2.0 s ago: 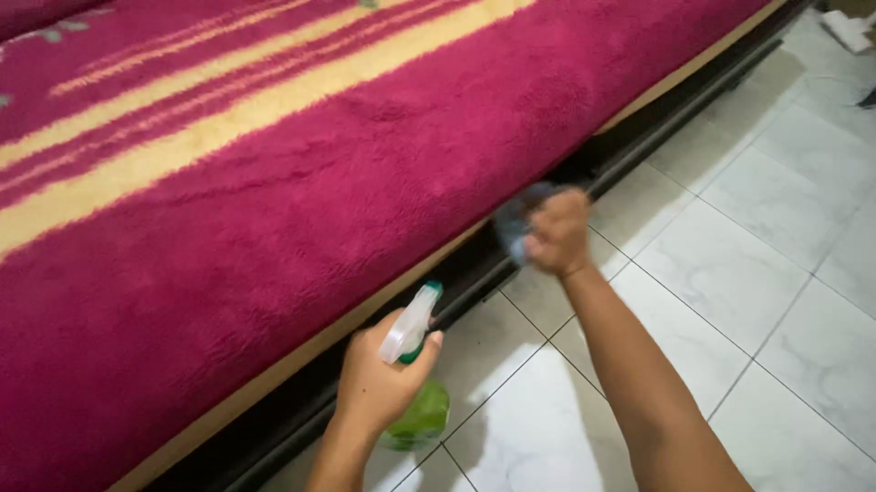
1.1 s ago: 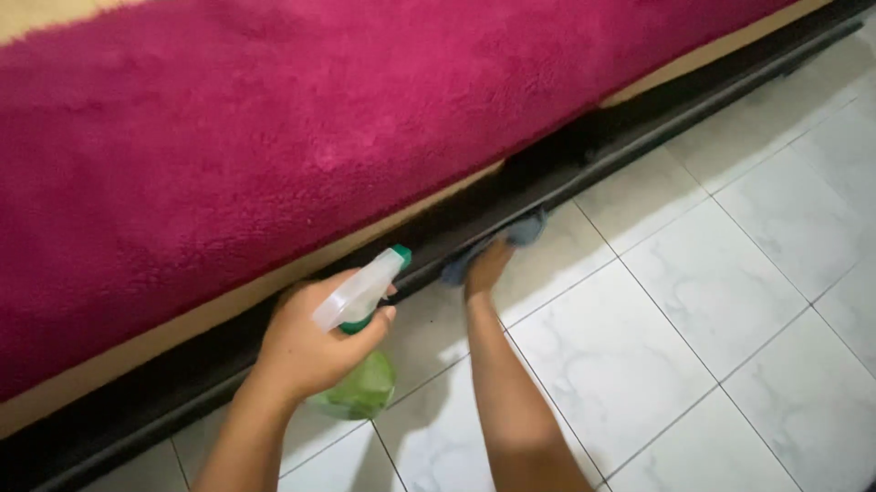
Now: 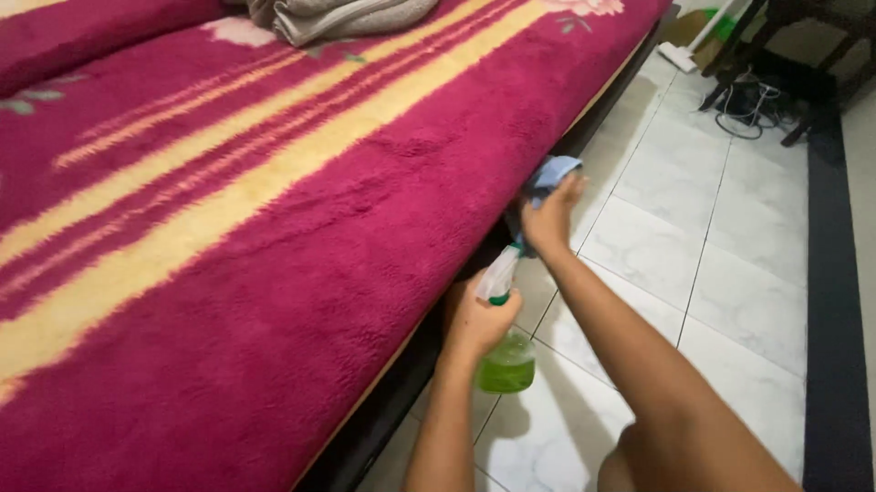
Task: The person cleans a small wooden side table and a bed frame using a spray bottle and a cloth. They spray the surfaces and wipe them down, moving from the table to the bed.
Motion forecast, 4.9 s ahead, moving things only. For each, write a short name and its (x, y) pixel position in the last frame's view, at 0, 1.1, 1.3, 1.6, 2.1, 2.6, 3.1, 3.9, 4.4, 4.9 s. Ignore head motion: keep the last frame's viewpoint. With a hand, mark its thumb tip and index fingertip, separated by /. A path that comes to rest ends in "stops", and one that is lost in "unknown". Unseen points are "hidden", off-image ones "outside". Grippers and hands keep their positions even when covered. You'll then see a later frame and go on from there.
spray bottle with green liquid: (500, 298) (473, 274) (479, 268) (533, 218) (547, 279) (537, 283) (539, 278) (532, 283) stops
blue cloth: (545, 182) (630, 148) (613, 183) (657, 112) (554, 313) (559, 322) (544, 320) (534, 332) (530, 361) (531, 352)
left hand: (516, 291)/(507, 274) (490, 258)/(472, 249) (494, 260)/(479, 244) (552, 203)/(538, 191) (560, 275)/(555, 262) (550, 281)/(546, 270) (555, 279)/(551, 265) (547, 282)/(542, 269) (546, 284)/(541, 271) (547, 275)/(542, 262)
right hand: (520, 192)/(571, 170) (660, 137)/(652, 112) (626, 139)/(617, 127) (670, 102)/(683, 72) (565, 345)/(559, 340) (574, 323)/(570, 308) (567, 340)/(555, 318) (551, 327)/(540, 326) (547, 371)/(536, 351) (543, 336)/(527, 333)

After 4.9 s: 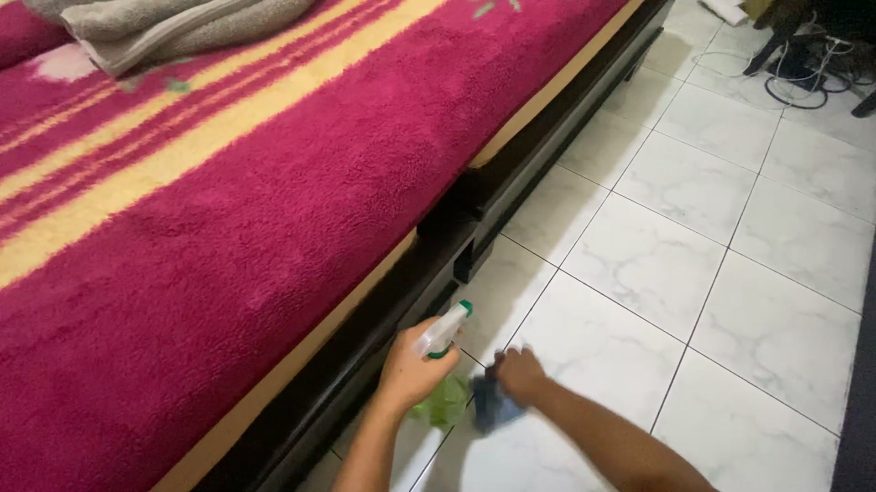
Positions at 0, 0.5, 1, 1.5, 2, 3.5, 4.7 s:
spray bottle with green liquid: (438, 351) (421, 338) (411, 334) (415, 330) (413, 323) stops
blue cloth: (493, 400) (487, 212) (433, 251) (469, 206) (426, 255) (471, 200) (449, 219)
left hand: (457, 349)/(458, 329) (451, 328)/(446, 308) (440, 324)/(435, 302) (442, 321)/(435, 305) (446, 313)/(443, 297) stops
right hand: (507, 383)/(491, 377) (506, 212)/(514, 201) (430, 292)/(428, 269) (472, 220)/(474, 219) (427, 290)/(439, 281) (470, 205)/(478, 205) (468, 231)/(465, 223)

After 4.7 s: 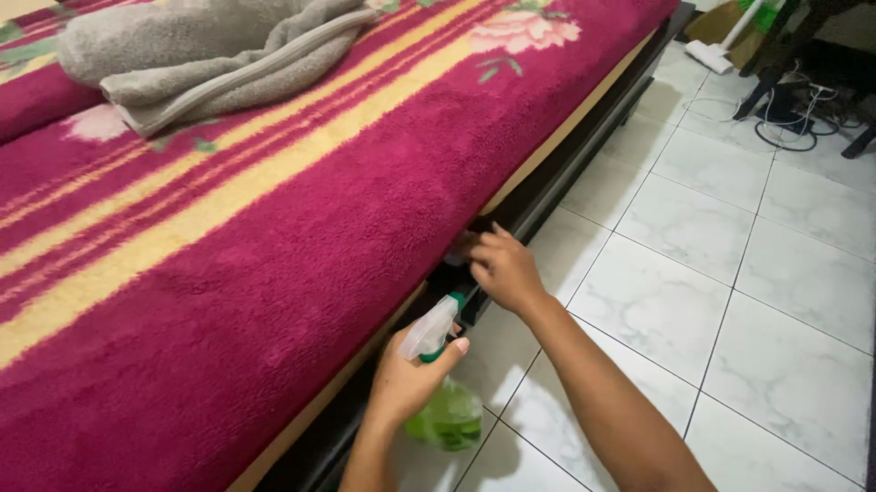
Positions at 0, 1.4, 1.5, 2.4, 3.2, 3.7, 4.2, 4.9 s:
spray bottle with green liquid: (433, 353) (433, 354) (434, 355) (440, 348) (439, 341) (451, 337) stops
blue cloth: (461, 250) (470, 246) (464, 252) (474, 244) (446, 271) (463, 256) (441, 288) (465, 254)
left hand: (463, 344)/(456, 333) (464, 346)/(456, 330) (466, 347)/(456, 332) (472, 343)/(463, 331) (470, 326)/(461, 308) (483, 329)/(473, 315) (482, 328)/(474, 309) (484, 331)/(469, 318)
right hand: (480, 261)/(477, 254) (487, 251)/(479, 246) (483, 255)/(480, 252) (492, 244)/(481, 238) (453, 299)/(459, 297) (482, 270)/(475, 261) (460, 323)/(458, 313) (485, 257)/(479, 254)

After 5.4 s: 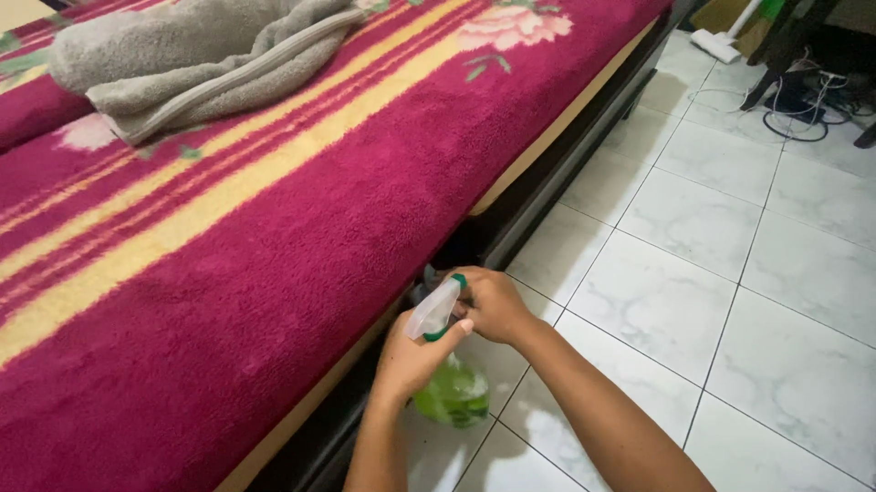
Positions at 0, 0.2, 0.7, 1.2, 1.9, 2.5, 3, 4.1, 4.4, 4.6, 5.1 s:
blue cloth: (426, 282) (450, 255) (452, 258) (431, 282) (436, 282) (455, 264) (460, 245) (442, 269) (443, 277) (464, 251) (446, 263)
left hand: (469, 326)/(462, 318) (468, 327)/(458, 318) (476, 322)/(466, 311) (477, 327)/(468, 310) (477, 335)/(470, 319) (479, 343)/(475, 313) (480, 331)/(473, 313) (474, 324)/(469, 310) (478, 328)/(470, 315) (479, 329)/(470, 316) (476, 322)/(464, 308)
right hand: (461, 305)/(449, 290) (473, 280)/(464, 265) (472, 283)/(465, 268) (446, 292)/(453, 282) (447, 311)/(449, 299) (462, 289)/(460, 267) (479, 250)/(462, 235) (453, 293)/(452, 283) (453, 293)/(453, 285) (481, 259)/(475, 261) (470, 274)/(468, 271)

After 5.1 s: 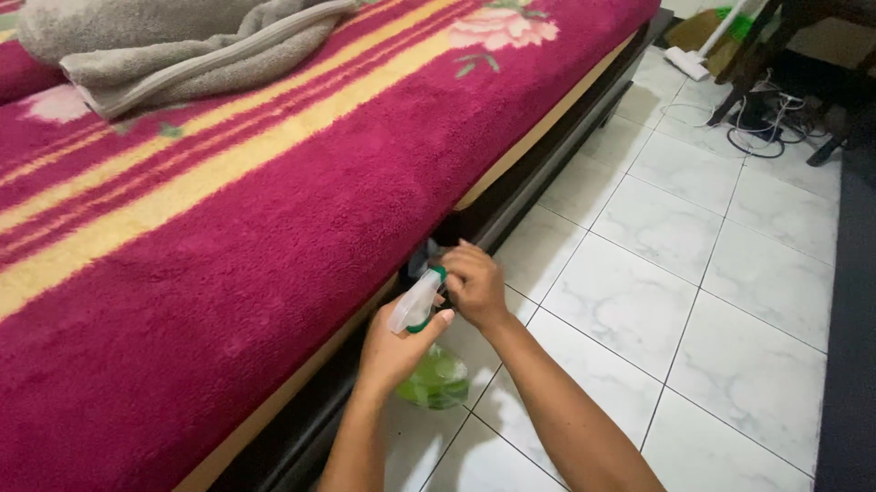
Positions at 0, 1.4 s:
blue cloth: (423, 258) (447, 250)

